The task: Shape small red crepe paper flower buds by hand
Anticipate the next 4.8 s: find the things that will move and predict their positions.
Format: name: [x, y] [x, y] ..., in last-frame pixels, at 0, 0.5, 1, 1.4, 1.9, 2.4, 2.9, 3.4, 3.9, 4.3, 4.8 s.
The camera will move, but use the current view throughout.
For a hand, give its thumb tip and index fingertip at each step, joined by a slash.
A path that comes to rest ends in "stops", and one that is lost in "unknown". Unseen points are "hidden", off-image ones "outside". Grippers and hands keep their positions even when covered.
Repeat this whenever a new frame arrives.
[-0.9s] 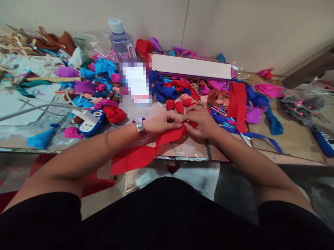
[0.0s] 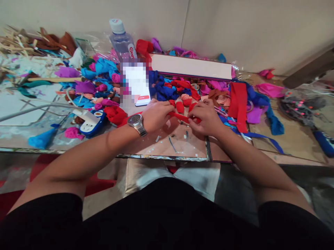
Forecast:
long red crepe paper strip: [179, 117] [179, 126] [178, 126] [178, 125] [177, 123] [174, 129] [177, 126] [178, 125] [179, 126] [179, 126] [175, 131]
left hand: [171, 116]/[173, 116] [176, 123]/[176, 124] [178, 123]/[177, 125] [178, 123]/[178, 126] [176, 122]/[179, 123] [178, 120]/[178, 125] [179, 120]/[179, 121] [179, 119]/[180, 121] [179, 121]/[179, 121] [177, 122]/[173, 127] [180, 125]/[172, 130]
right hand: [189, 119]/[189, 120] [185, 122]/[183, 121] [183, 122]/[180, 122] [182, 121]/[181, 121] [184, 120]/[181, 119] [184, 121]/[180, 121] [183, 119]/[182, 119] [182, 120]/[182, 120] [183, 121]/[183, 121] [185, 120]/[185, 122] [181, 124]/[179, 124]

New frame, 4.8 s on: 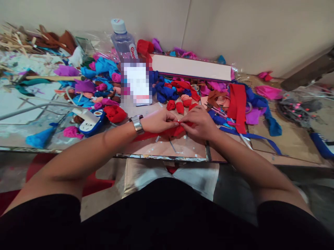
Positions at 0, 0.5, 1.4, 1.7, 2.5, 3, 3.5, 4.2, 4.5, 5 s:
long red crepe paper strip: [175, 131] [173, 131] [179, 127] [179, 126] [179, 128] [167, 137] [165, 136] [168, 135] [171, 133] [175, 133]
left hand: [179, 126]/[172, 131] [178, 124]/[176, 128] [177, 122]/[176, 124] [175, 121]/[176, 123] [178, 124]/[171, 128] [181, 127]/[170, 131] [180, 122]/[174, 128] [178, 125]/[172, 130] [178, 125]/[174, 130] [179, 125]/[176, 129]

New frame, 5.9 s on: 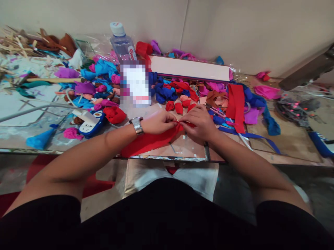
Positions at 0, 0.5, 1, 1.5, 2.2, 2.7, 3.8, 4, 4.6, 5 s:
long red crepe paper strip: [166, 137] [166, 137] [166, 136] [169, 134] [173, 131] [174, 131] [175, 129] [175, 131] [168, 134] [168, 133]

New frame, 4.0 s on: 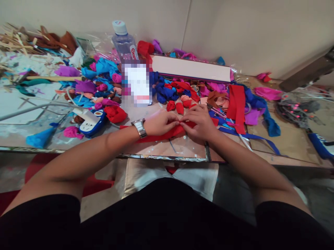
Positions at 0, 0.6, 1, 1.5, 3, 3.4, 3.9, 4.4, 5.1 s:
long red crepe paper strip: [175, 131] [169, 134] [169, 133] [178, 128] [180, 127] [179, 124] [178, 128] [177, 129] [175, 130]
left hand: [178, 123]/[177, 128] [182, 122]/[174, 128] [180, 121]/[175, 127] [177, 124]/[178, 125] [176, 124]/[177, 122] [169, 118]/[174, 117] [177, 122]/[175, 123] [177, 123]/[175, 126] [177, 125]/[175, 130]
right hand: [180, 123]/[180, 123] [181, 122]/[180, 122] [181, 123]/[179, 122] [182, 122]/[180, 122] [183, 121]/[183, 122] [186, 118]/[186, 119] [182, 121]/[183, 122] [182, 123]/[181, 122] [180, 124]/[178, 124]

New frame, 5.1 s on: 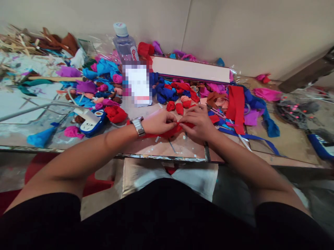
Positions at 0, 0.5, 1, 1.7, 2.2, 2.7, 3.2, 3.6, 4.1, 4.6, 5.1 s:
right hand: [180, 124]/[178, 124] [182, 121]/[176, 117] [179, 125]/[178, 125] [180, 125]/[178, 125] [182, 123]/[178, 124] [180, 123]/[178, 122] [180, 122]/[179, 120] [179, 124]/[178, 123] stops

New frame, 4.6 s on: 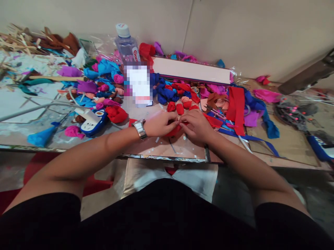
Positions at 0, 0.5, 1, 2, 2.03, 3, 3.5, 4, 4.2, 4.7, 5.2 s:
long red crepe paper strip: [176, 129] [177, 129] [178, 127] [180, 128] [180, 128] [180, 128] [181, 129] [181, 124] [181, 122] stops
left hand: [179, 124]/[174, 128] [179, 124]/[176, 127] [179, 123]/[178, 125] [178, 127]/[177, 126] [178, 127]/[177, 126] [179, 126]/[177, 126] [179, 126]/[177, 128] [172, 122]/[175, 121] [170, 118]/[173, 117] [172, 118]/[174, 118] [168, 115]/[169, 116]
right hand: [180, 125]/[179, 125] [180, 125]/[179, 125] [181, 124]/[181, 124] [181, 124]/[182, 124] [182, 124]/[182, 124] [182, 125]/[182, 125] [183, 126]/[183, 126] [189, 119]/[190, 120] [192, 118]/[191, 119] stops

